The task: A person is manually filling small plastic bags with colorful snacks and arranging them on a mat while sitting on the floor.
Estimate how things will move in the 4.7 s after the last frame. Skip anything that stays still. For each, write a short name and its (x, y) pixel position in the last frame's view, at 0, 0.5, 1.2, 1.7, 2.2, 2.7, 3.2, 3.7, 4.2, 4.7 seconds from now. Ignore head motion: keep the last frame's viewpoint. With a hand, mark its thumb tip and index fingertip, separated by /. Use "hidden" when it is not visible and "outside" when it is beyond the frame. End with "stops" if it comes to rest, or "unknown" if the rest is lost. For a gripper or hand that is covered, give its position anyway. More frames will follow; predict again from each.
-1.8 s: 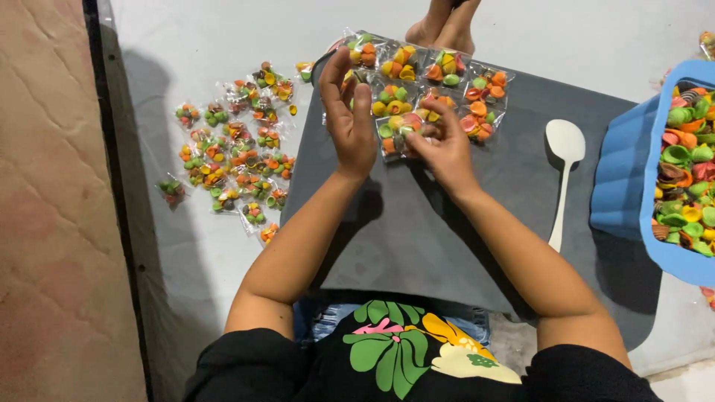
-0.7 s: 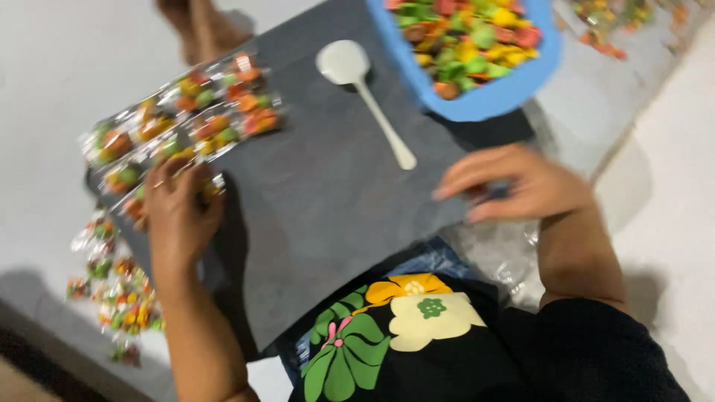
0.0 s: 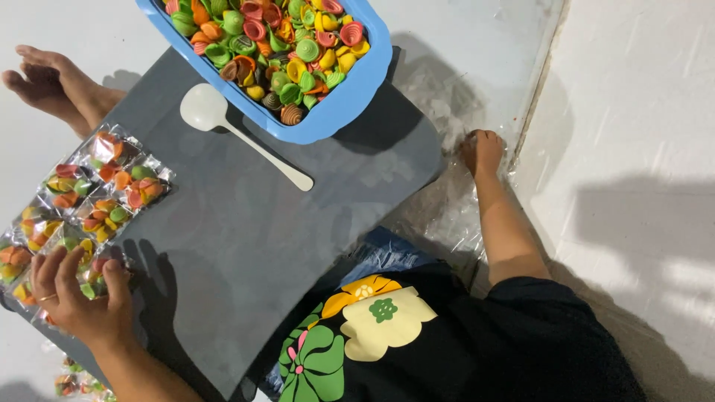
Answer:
clear plastic bag: hidden hidden hidden hidden hidden (518, 58) (106, 276) (119, 279) (140, 286) (168, 301)
small filled snack packet: (103, 276) (100, 276) (83, 275) (80, 286) (78, 280) (84, 277) (89, 289) stops
left hand: (103, 264)/(83, 252) (95, 258)/(77, 258) (75, 251)/(67, 245) (86, 263)/(80, 256) (84, 260)/(80, 245) (87, 263)/(77, 259) (110, 312)/(145, 255) (134, 291)/(129, 281) (141, 299)/(130, 298) (184, 307)/(160, 266)
right hand: (466, 143)/(470, 137) (419, 108)/(420, 101) (479, 55)/(490, 35) (469, 28)/(485, 12) (458, 69)/(455, 61) (508, 65)/(512, 56) (138, 309)/(139, 304) (144, 297)/(102, 288) (158, 272)/(137, 262) (151, 274)/(131, 282)

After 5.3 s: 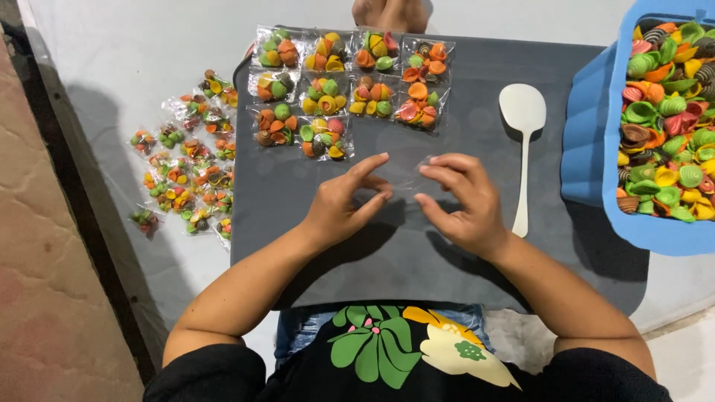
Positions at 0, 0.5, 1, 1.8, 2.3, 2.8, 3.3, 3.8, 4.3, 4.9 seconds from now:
white plastic spoon: (525, 145) (525, 145) (525, 145) (525, 145) (525, 145) (525, 145) (525, 145) (525, 145) (521, 134) (546, 198)
clear plastic bag: (404, 188) (408, 187) (414, 189) (413, 193) (449, 179) (439, 184) (416, 192) (406, 172) stops
left hand: (385, 193)/(386, 153) (390, 200)/(390, 181) (409, 229)/(405, 170) (406, 232)/(410, 174) (392, 193)/(386, 191) (407, 220)/(397, 190) (413, 227)/(418, 170) (376, 184)/(406, 154) stops
right hand: (415, 194)/(423, 167) (431, 196)/(430, 191) (420, 214)/(412, 180) (429, 223)/(419, 194) (452, 194)/(439, 183) (453, 203)/(438, 190) (433, 214)/(418, 181) (509, 199)/(529, 171) (528, 201)/(519, 169) (572, 261)/(577, 225)

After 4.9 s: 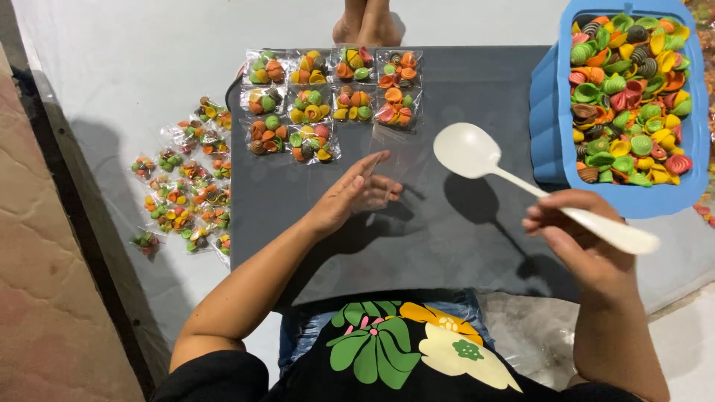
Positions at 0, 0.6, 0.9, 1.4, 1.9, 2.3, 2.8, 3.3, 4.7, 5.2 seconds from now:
white plastic spoon: (520, 182) outside outside (699, 168) outside outside outside outside (712, 161) outside
right hand: (548, 237)/(548, 202) outside outside (671, 222)/(658, 205) outside outside/(707, 201) outside/(701, 208) outside/(711, 201) (713, 200)/(689, 192) outside

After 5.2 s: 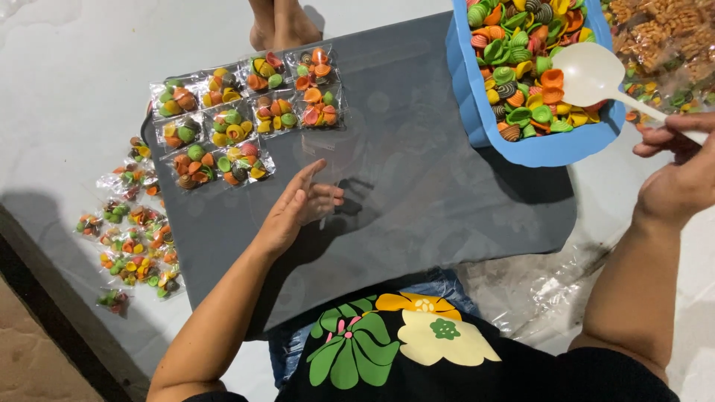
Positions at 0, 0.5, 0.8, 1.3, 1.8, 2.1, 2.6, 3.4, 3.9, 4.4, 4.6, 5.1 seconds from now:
white plastic spoon: (629, 100) (611, 87) (615, 85) (611, 95) (617, 98) (619, 97) (593, 85) (467, 128) (467, 133) (608, 159) (585, 140) (589, 117)
right hand: outside/(680, 120) (712, 114)/(672, 105) outside/(681, 103) (712, 123)/(666, 117) outside/(666, 118) outside/(680, 106) (712, 98)/(659, 93) (581, 117)/(535, 126) (537, 190)/(512, 173) outside/(697, 165) (688, 137)/(644, 144) (636, 127)/(620, 126)

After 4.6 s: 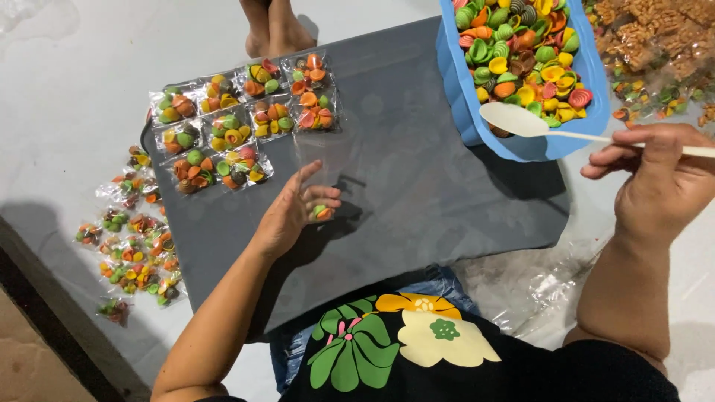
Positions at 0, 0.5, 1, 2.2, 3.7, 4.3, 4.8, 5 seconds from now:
white plastic spoon: (572, 135) (575, 113) (580, 105) (415, 143) (308, 88) (589, 66) (594, 145) (573, 138)
clear plastic bag: (320, 179) (320, 179) (322, 180) (324, 186) (304, 173) (305, 168) (300, 167) (306, 165)
left hand: (289, 190)/(319, 164) (290, 191)/(321, 165) (293, 189)/(324, 166) (286, 194)/(332, 167) (306, 194)/(311, 170) (295, 188)/(298, 170) stops
right hand: (669, 129)/(629, 137) (619, 121)/(605, 121) (641, 123)/(617, 121) (475, 153)/(453, 151) (311, 166)/(328, 143) (610, 137)/(606, 109) (653, 153)/(632, 158) (606, 133)/(594, 146)

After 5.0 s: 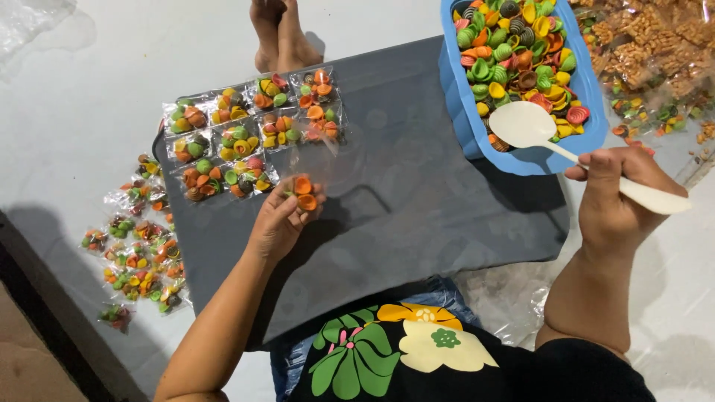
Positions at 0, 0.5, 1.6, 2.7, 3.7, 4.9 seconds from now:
white plastic spoon: (567, 154) (533, 126) (591, 116) (548, 101) (586, 105) (585, 102)
right hand: (599, 149)/(588, 162) (555, 155)/(543, 156) (654, 122)/(624, 126) (619, 135)/(597, 145) (658, 151)/(623, 136) (643, 117)/(610, 117)

